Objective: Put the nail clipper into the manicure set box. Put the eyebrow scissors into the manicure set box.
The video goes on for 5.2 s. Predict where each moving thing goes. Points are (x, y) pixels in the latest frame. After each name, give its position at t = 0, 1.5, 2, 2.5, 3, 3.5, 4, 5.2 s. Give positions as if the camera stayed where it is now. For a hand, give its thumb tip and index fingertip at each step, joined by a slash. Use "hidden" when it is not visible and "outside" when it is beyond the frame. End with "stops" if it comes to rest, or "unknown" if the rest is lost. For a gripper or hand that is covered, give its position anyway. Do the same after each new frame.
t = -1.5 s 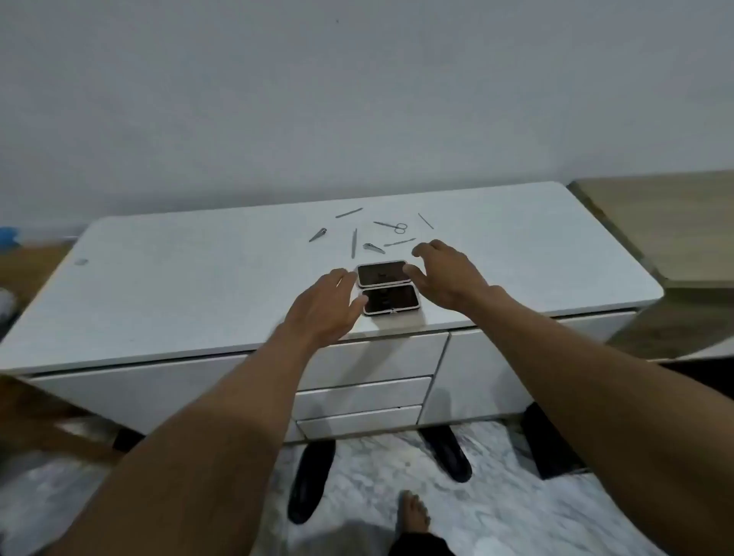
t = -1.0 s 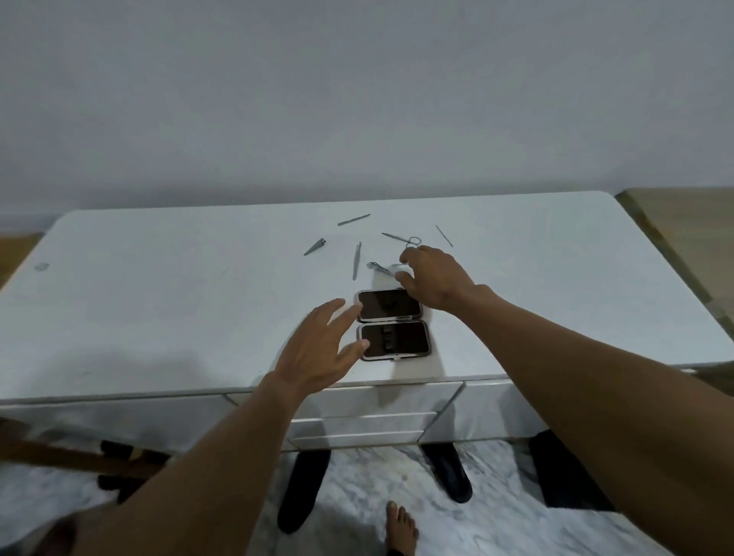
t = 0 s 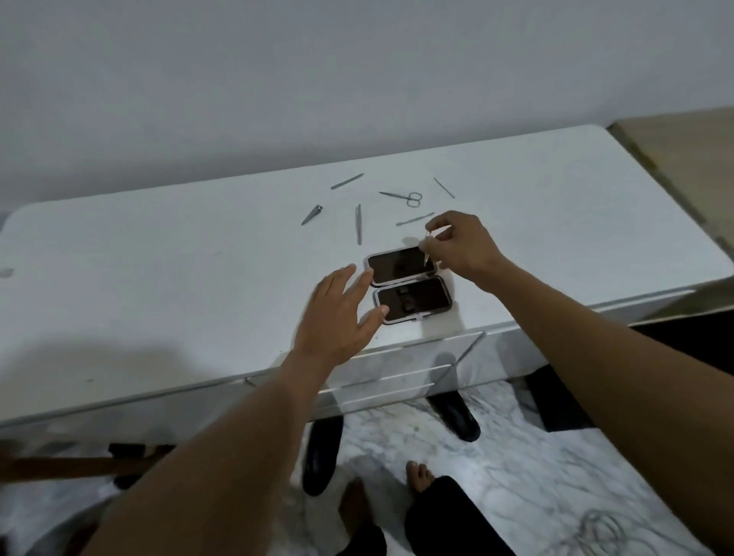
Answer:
silver nail clipper: (427, 252) (433, 309) (423, 314) (409, 316) stops
slanted silver nail clipper: (312, 214) (312, 214) (312, 214) (312, 214) (312, 214) (312, 214) (314, 220) (438, 294)
right hand: (421, 244)/(426, 239) (450, 308)/(442, 302) (439, 310)/(428, 303) (428, 311)/(416, 307) (423, 308)/(417, 308) (359, 231)/(356, 230) (330, 211)/(322, 215) (446, 296)/(443, 290)

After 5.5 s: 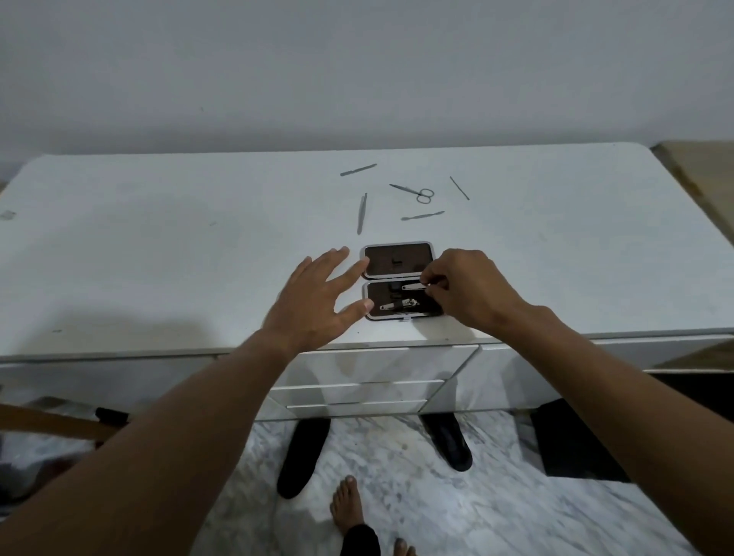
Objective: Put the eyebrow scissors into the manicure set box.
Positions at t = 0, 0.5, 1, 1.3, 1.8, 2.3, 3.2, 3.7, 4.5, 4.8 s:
slanted silver nail clipper: (417, 287) (410, 287) (399, 288) stops
small eyebrow scissors: (414, 193) (414, 193) (414, 193) (414, 193) (414, 193) (414, 193) (415, 191) (413, 188) (420, 259) (433, 282)
right hand: (431, 283)/(423, 281) (421, 286)/(415, 279) (414, 285)/(404, 281) (409, 285)/(401, 281) (409, 285)/(399, 282) (416, 284)/(407, 279) (431, 195)/(432, 201) (431, 187)/(432, 188) (441, 260)/(451, 272) (447, 281)/(451, 284)

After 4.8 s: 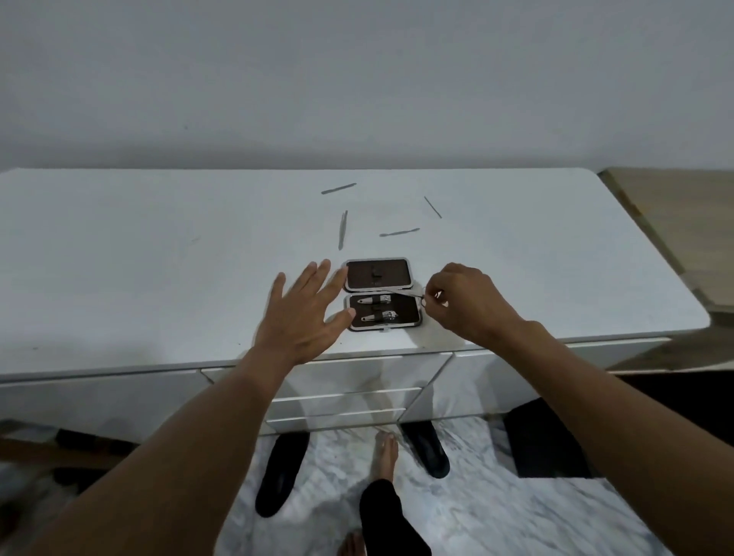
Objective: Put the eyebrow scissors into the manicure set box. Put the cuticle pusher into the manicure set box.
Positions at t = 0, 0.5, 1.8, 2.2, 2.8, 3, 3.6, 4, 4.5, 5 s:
small eyebrow scissors: (413, 296) (421, 301) (395, 308) (388, 308) stops
silver tweezers: (343, 229) (343, 229) (343, 229) (343, 229) (343, 229) (343, 229) (343, 229) (343, 229) (343, 233) (388, 266)
right hand: (426, 295)/(430, 298) (437, 296)/(438, 299) (413, 297)/(414, 300) (406, 296)/(406, 303) (403, 297)/(406, 304) (404, 297)/(407, 304) (390, 269)/(392, 276) (364, 229)/(348, 219) (363, 224)/(362, 225) (409, 262)/(401, 263)

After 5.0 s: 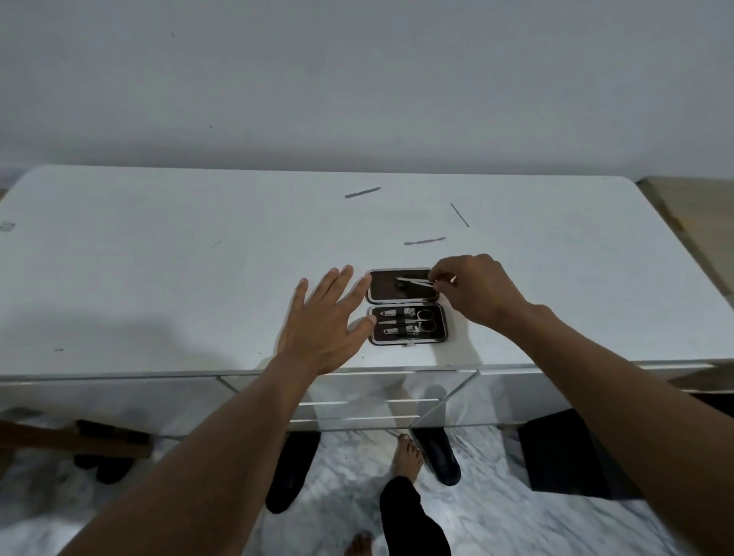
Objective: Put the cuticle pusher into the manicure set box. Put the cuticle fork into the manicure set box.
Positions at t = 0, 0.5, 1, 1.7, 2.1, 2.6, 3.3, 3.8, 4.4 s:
silver tweezers: (417, 282) (436, 291) (413, 289) (404, 291) stops
flat metal nail file: (362, 193) (362, 193) (362, 193) (362, 193) (362, 193) (362, 193) (364, 195) (364, 197) (371, 209)
right hand: (440, 280)/(431, 280) (461, 286)/(451, 283) (440, 283)/(430, 286) (430, 285)/(417, 287) (428, 283)/(414, 283) (435, 275)/(419, 276) (382, 210)/(369, 196) (381, 194)/(379, 195) (381, 215)/(383, 207)

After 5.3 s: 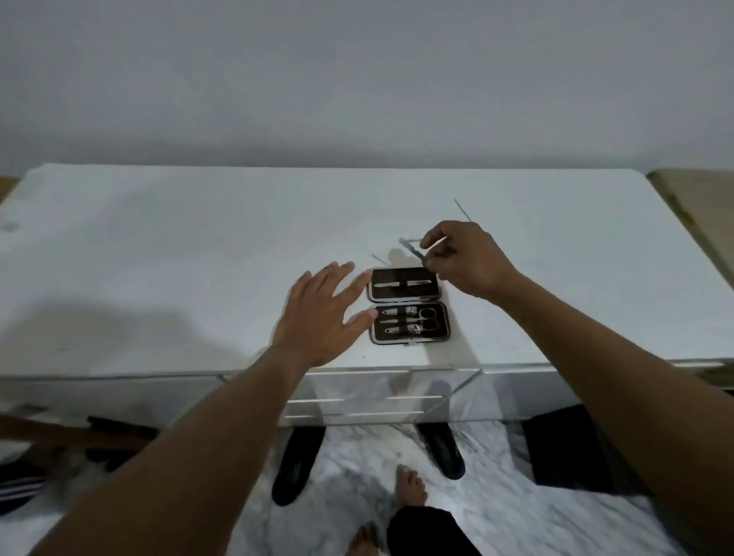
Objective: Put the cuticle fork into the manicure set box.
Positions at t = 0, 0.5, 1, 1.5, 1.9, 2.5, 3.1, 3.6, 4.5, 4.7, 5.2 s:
flat metal nail file: (415, 251) (439, 300) (433, 302) (431, 298) (429, 298) (419, 298) (417, 298) (415, 299) (401, 299) stops
right hand: (427, 260)/(420, 253) (460, 293)/(449, 295) (456, 294)/(433, 295) (464, 291)/(432, 291) (465, 294)/(439, 294) (452, 294)/(432, 299) (456, 291)/(441, 298) (456, 291)/(441, 298) (437, 301)/(413, 299) stops

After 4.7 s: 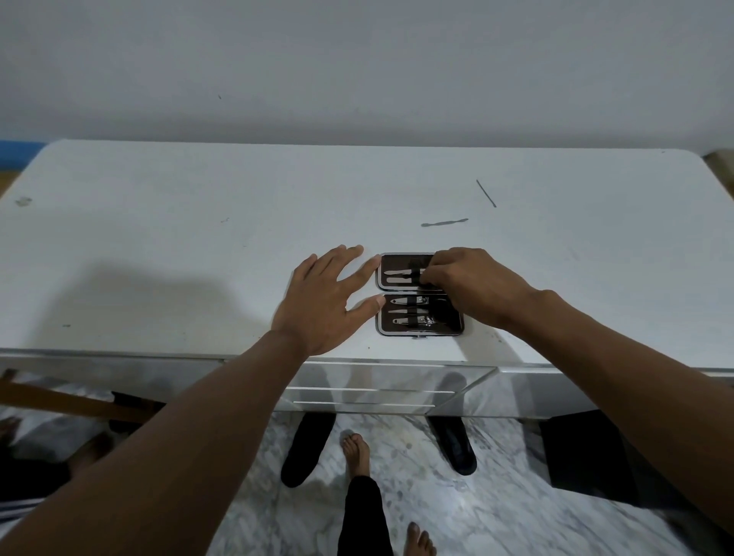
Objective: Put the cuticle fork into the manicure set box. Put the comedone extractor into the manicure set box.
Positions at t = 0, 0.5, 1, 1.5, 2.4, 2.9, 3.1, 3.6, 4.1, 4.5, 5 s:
double-ended metal cuticle pusher: (445, 222) (445, 222) (445, 222) (432, 223) (437, 240) (442, 238) (440, 233) (461, 237) (437, 256) (443, 254) (433, 263)
right hand: (445, 279)/(428, 283) (448, 283)/(424, 279) (461, 242)/(451, 229) (449, 225)/(445, 226) (437, 230)/(442, 221) (440, 231)/(435, 213) (443, 226)/(434, 218) (442, 222)/(441, 224) (437, 256)/(443, 258) (461, 250)/(446, 248) (470, 271)/(434, 256)

